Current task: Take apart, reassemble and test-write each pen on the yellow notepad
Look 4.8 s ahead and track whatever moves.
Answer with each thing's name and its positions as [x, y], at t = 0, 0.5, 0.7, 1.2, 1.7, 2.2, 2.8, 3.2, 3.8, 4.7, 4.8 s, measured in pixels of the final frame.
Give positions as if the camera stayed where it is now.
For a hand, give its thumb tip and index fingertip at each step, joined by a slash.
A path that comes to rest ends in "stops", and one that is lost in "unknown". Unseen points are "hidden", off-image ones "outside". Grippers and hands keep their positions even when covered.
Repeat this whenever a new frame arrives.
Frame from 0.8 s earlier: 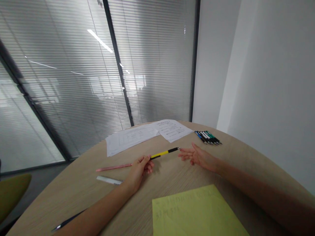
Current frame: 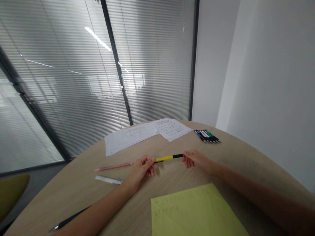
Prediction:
yellow pen barrel: [165, 159] [166, 158] [166, 159] [165, 158] [165, 158] [166, 159] [165, 159] [165, 158] [159, 155] [155, 154] [155, 155]
black pen grip sleeve: [178, 156] [178, 156] [178, 157] [178, 156] [178, 156] [178, 157] [177, 157] [177, 156] [171, 152] [165, 153] [165, 153]
small metal pen tip cone: hidden hidden hidden hidden [184, 155] [184, 155] [183, 155] [183, 155] [187, 150] [189, 151] [190, 150]
left hand: [157, 158]/[154, 165] [157, 159]/[154, 164] [158, 159]/[155, 164] [157, 159]/[154, 163] [157, 158]/[154, 163] [157, 159]/[154, 163] [157, 158]/[154, 162] [156, 158]/[154, 162] [150, 156]/[149, 160] [146, 154]/[145, 158] [146, 154]/[146, 158]
right hand: [182, 150]/[183, 161] [182, 152]/[185, 161] [182, 151]/[186, 161] [184, 151]/[185, 160] [183, 152]/[185, 160] [183, 153]/[185, 160] [183, 155]/[184, 159] [183, 153]/[184, 160] [185, 153]/[185, 151] [191, 152]/[190, 152] [193, 150]/[192, 151]

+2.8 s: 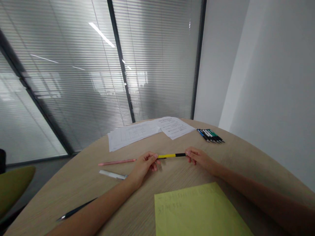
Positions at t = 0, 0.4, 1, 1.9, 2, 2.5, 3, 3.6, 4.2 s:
yellow pen barrel: [168, 156] [168, 155] [162, 152] [158, 151] [158, 152] [159, 153] [156, 153] [158, 177] [158, 185]
black pen grip sleeve: [180, 155] [180, 154] [174, 150] [168, 150] [168, 151] [169, 152] [167, 151] [165, 193] [162, 205]
thin pen ink refill: hidden hidden [184, 149] [178, 149] [178, 151] [179, 150] [179, 150] [175, 157] [167, 156]
small metal pen tip cone: [187, 153] [187, 153] [190, 149] [192, 149] [194, 149] hidden hidden hidden hidden
left hand: [160, 155]/[157, 159] [159, 155]/[157, 159] [153, 152]/[152, 157] [149, 151]/[148, 155] [149, 151]/[149, 155] [150, 151]/[149, 154] [146, 151]/[145, 155] [160, 156]/[159, 162] [165, 162]/[163, 170]
right hand: [185, 153]/[186, 157] [186, 151]/[187, 158] [188, 151]/[188, 150] [194, 150]/[193, 150] [195, 149]/[194, 150] [194, 145]/[189, 145] [187, 148]/[186, 150] [182, 150]/[181, 152] [178, 148]/[176, 150]

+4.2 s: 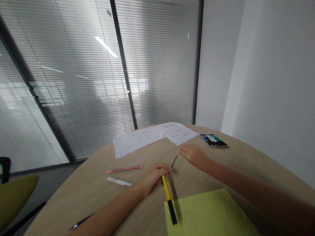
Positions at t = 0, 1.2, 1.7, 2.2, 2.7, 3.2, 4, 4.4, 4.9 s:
yellow pen barrel: [167, 191] [169, 185] [170, 173] [168, 170] [164, 160] [163, 157] [162, 164] [198, 162] [199, 160]
black pen grip sleeve: [173, 212] [179, 201] [183, 181] [178, 173] [188, 151] [175, 156] [177, 158] stops
thin pen ink refill: [174, 161] [171, 157] [181, 161] [183, 158] stops
left hand: [173, 168]/[170, 176] [170, 164]/[169, 172] [164, 158]/[167, 165] [161, 156]/[164, 164] [151, 154]/[155, 159] [150, 156]/[154, 160] [157, 156]/[161, 165] [162, 160]/[167, 164] [167, 163]/[169, 170]
right hand: [183, 153]/[182, 155] [173, 167]/[170, 167] [186, 160]/[181, 160] [182, 176]/[185, 183] [190, 153]/[187, 153] [178, 155]/[173, 155] [170, 165]/[160, 162] [190, 158]/[185, 155] [193, 151]/[191, 153]

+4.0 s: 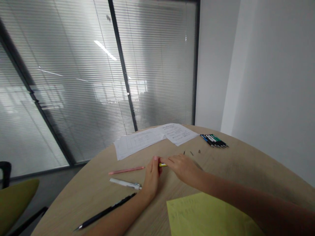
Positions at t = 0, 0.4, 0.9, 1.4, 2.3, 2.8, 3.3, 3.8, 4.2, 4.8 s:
yellow pen barrel: [163, 165] [198, 161] [199, 160] [229, 203] [183, 176] [179, 158] [177, 156] [176, 156] [178, 157] [179, 158]
left hand: [158, 157]/[162, 165] [164, 160]/[168, 164] [168, 163]/[171, 170] [172, 168]/[174, 176] [179, 175]/[177, 183] [170, 164]/[169, 174] stops
right hand: [171, 165]/[162, 163] [190, 158]/[186, 155] [193, 151]/[191, 153] [231, 210]/[221, 207] [186, 172]/[182, 175] [191, 152]/[185, 151] [189, 146]/[187, 147] [191, 147]/[185, 146] [191, 151]/[184, 142] [190, 151]/[184, 138]

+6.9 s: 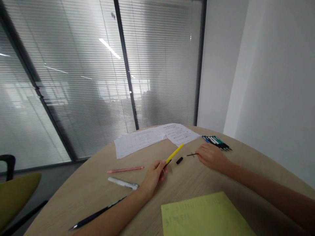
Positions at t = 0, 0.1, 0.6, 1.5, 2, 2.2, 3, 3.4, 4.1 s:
yellow pen barrel: [174, 153] [177, 155] [181, 158] [183, 164] [173, 152] [175, 153] [179, 158] [182, 160] [182, 168]
black pen grip sleeve: [180, 161] [180, 161] [180, 161] [180, 161] [180, 161] [179, 162] [198, 146] [195, 152] [191, 162]
thin pen ink refill: [192, 155] [197, 148] [206, 153] [198, 157] [183, 139] [185, 142] hidden hidden hidden
left hand: [167, 160]/[166, 171] [168, 161]/[167, 172] [171, 164]/[169, 174] [173, 168]/[170, 178] [165, 159]/[167, 170] [166, 160]/[167, 171] [170, 163]/[169, 173] [171, 165]/[170, 175] [175, 175]/[173, 180]
right hand: [198, 155]/[197, 156] [205, 152]/[202, 154] [214, 156]/[211, 157] [202, 156]/[198, 156] [186, 158]/[181, 159] [180, 163]/[178, 163] [202, 144]/[197, 145] [197, 151]/[194, 150] [192, 162]/[188, 157]

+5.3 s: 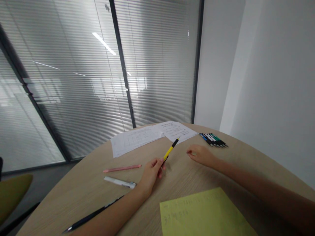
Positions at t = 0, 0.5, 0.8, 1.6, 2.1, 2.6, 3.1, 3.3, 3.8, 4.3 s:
yellow pen barrel: [168, 153] [179, 164] [179, 165] [179, 166] [181, 168] [179, 164] [178, 164] [179, 165] [180, 166] [180, 168]
black pen grip sleeve: [175, 143] [190, 157] [190, 159] [191, 160] [193, 163] [190, 158] [189, 157] [190, 159] [191, 160] [192, 162]
small metal pen tip cone: [199, 150] [199, 150] [199, 150] [199, 150] [199, 150] [199, 150] [198, 151] [200, 153] [198, 157] [199, 159]
small pen spring: [188, 153] [201, 152] [199, 155] [199, 155] [198, 161] [197, 155] [195, 153] [196, 156] hidden hidden
left hand: [164, 158]/[165, 168] [173, 167]/[170, 175] [173, 169]/[170, 177] [174, 169]/[171, 177] [175, 171]/[171, 179] [173, 168]/[170, 176] [172, 167]/[170, 175] [174, 168]/[170, 176] [174, 169]/[170, 178] [174, 171]/[170, 179]
right hand: [190, 154]/[188, 155] [205, 155]/[201, 154] [205, 155]/[200, 155] [204, 156]/[200, 156] [202, 160]/[196, 161] [204, 154]/[199, 147] [199, 150]/[197, 150] [201, 153]/[199, 153] [200, 158]/[197, 157] [199, 162]/[197, 160]

